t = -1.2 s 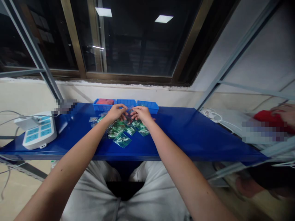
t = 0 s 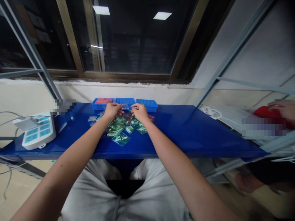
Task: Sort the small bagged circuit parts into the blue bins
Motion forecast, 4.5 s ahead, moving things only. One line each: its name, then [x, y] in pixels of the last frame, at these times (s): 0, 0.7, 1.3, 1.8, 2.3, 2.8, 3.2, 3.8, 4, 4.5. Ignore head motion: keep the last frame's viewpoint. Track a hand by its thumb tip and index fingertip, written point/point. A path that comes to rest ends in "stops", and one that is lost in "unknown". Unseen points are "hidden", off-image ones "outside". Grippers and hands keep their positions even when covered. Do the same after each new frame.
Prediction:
green circuit bag: hidden hidden [125, 106] [129, 111] [129, 111] [129, 109] [129, 110] hidden hidden hidden
left hand: [122, 106]/[122, 108] [118, 114]/[122, 110] [121, 104]/[121, 105] [127, 108]/[124, 110] [126, 107]/[124, 108] [126, 109]/[123, 105] [126, 107]/[125, 109] [129, 117]/[131, 117] [132, 124]/[133, 118] [127, 119]/[130, 116]
right hand: [133, 109]/[130, 108] [132, 109]/[130, 110] [129, 108]/[129, 108] [131, 108]/[131, 110] [131, 108]/[132, 111] [131, 108]/[134, 105] [131, 108]/[133, 105] [143, 104]/[143, 100] [142, 106]/[139, 105] unknown

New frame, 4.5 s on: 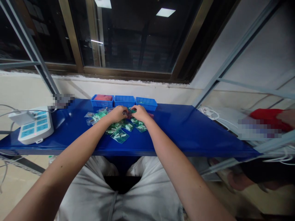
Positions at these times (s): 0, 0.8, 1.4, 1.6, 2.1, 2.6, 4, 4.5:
small clear parts bag: [130, 112] [127, 107] [127, 108] [127, 108] [129, 105] [128, 105] hidden hidden
left hand: [126, 116]/[129, 114] [125, 104]/[126, 104] [125, 105]/[125, 106] [126, 104]/[126, 105] [126, 106]/[126, 104] [124, 106]/[124, 105] [126, 116]/[127, 113] [122, 112]/[124, 113]

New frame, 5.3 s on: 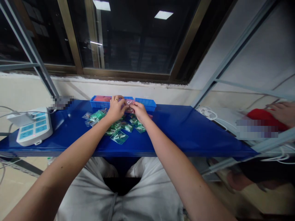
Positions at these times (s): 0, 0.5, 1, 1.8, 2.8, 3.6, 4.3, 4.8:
pink parts bag: [129, 106] [126, 106] [127, 106] [124, 103] [128, 104] [101, 95] [106, 98] [104, 98]
left hand: [126, 105]/[126, 104] [123, 104]/[122, 105] [123, 104]/[122, 104] [128, 107]/[125, 106] [124, 104]/[122, 105] [96, 97]/[94, 92] [102, 100]/[103, 99] [119, 115]/[120, 111]
right hand: [129, 104]/[128, 105] [130, 104]/[132, 103] [132, 104]/[132, 104] [129, 103]/[128, 104] [135, 104]/[135, 104] [132, 105]/[131, 106] [129, 109]/[128, 110] [126, 112]/[124, 110]

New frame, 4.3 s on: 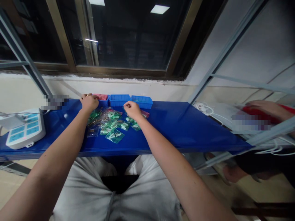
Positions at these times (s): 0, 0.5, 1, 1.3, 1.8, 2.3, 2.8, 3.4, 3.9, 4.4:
green circuit bag: hidden [117, 114] [120, 106] [122, 103] [122, 105] [122, 105] [123, 105] [134, 98] hidden hidden
left hand: [97, 99]/[98, 98] [114, 114]/[116, 109] [121, 104]/[118, 103] [120, 102]/[119, 103] [119, 102]/[118, 104] [121, 102]/[120, 104] [121, 106]/[119, 106] [118, 107]/[119, 108] [118, 111]/[120, 112] [119, 112]/[121, 111]
right hand: [125, 107]/[124, 108] [121, 110]/[119, 108] [121, 107]/[122, 107] [124, 105]/[126, 105] [125, 106]/[126, 107] [126, 103]/[126, 104] [125, 106]/[126, 102] [136, 99]/[138, 98] [137, 103]/[136, 102] [132, 108]/[126, 107]

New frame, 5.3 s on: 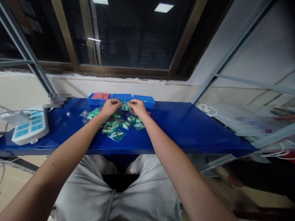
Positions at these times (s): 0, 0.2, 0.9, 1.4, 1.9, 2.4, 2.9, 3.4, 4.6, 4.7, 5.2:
green circuit bag: [125, 106] [125, 107] [125, 105] [125, 103] [134, 97] hidden hidden hidden hidden hidden hidden
green circuit bag: hidden hidden hidden hidden [118, 114] [120, 115] [121, 110] [123, 106] [125, 103] [125, 104] [125, 106]
left hand: [123, 104]/[120, 107] [122, 103]/[121, 106] [123, 102]/[122, 103] [122, 104]/[121, 102] [120, 102]/[119, 102] [120, 113]/[123, 110] [119, 104]/[120, 105] [121, 100]/[120, 102] [122, 100]/[121, 103] [122, 100]/[122, 103] [123, 105]/[119, 102]
right hand: [127, 103]/[128, 104] [126, 103]/[128, 104] [127, 103]/[128, 102] [127, 105]/[126, 97] [135, 99]/[135, 96] [134, 103]/[132, 102] [124, 109]/[125, 107] [126, 106]/[127, 105] [128, 99]/[129, 103] [129, 98]/[129, 102] [126, 106]/[128, 105]

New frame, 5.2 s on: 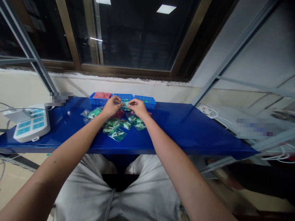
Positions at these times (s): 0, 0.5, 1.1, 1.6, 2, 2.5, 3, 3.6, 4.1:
green circuit bag: [126, 106] [140, 98] hidden hidden hidden hidden hidden hidden hidden
small clear parts bag: hidden hidden [130, 114] [130, 113] [126, 106] stops
left hand: [124, 105]/[120, 102] [123, 106]/[121, 106] [128, 116]/[130, 112] [127, 116]/[130, 115] [123, 105]/[125, 105] [125, 104]/[124, 105] [124, 105]/[123, 107] [125, 105]/[125, 105] [125, 106]/[123, 102]
right hand: [127, 106]/[129, 105] [140, 99]/[140, 99] [138, 103]/[137, 102] [136, 103]/[135, 103] [129, 106]/[128, 105] [128, 106]/[129, 107] [129, 106]/[128, 108] [130, 99]/[130, 104] [128, 107]/[129, 106]

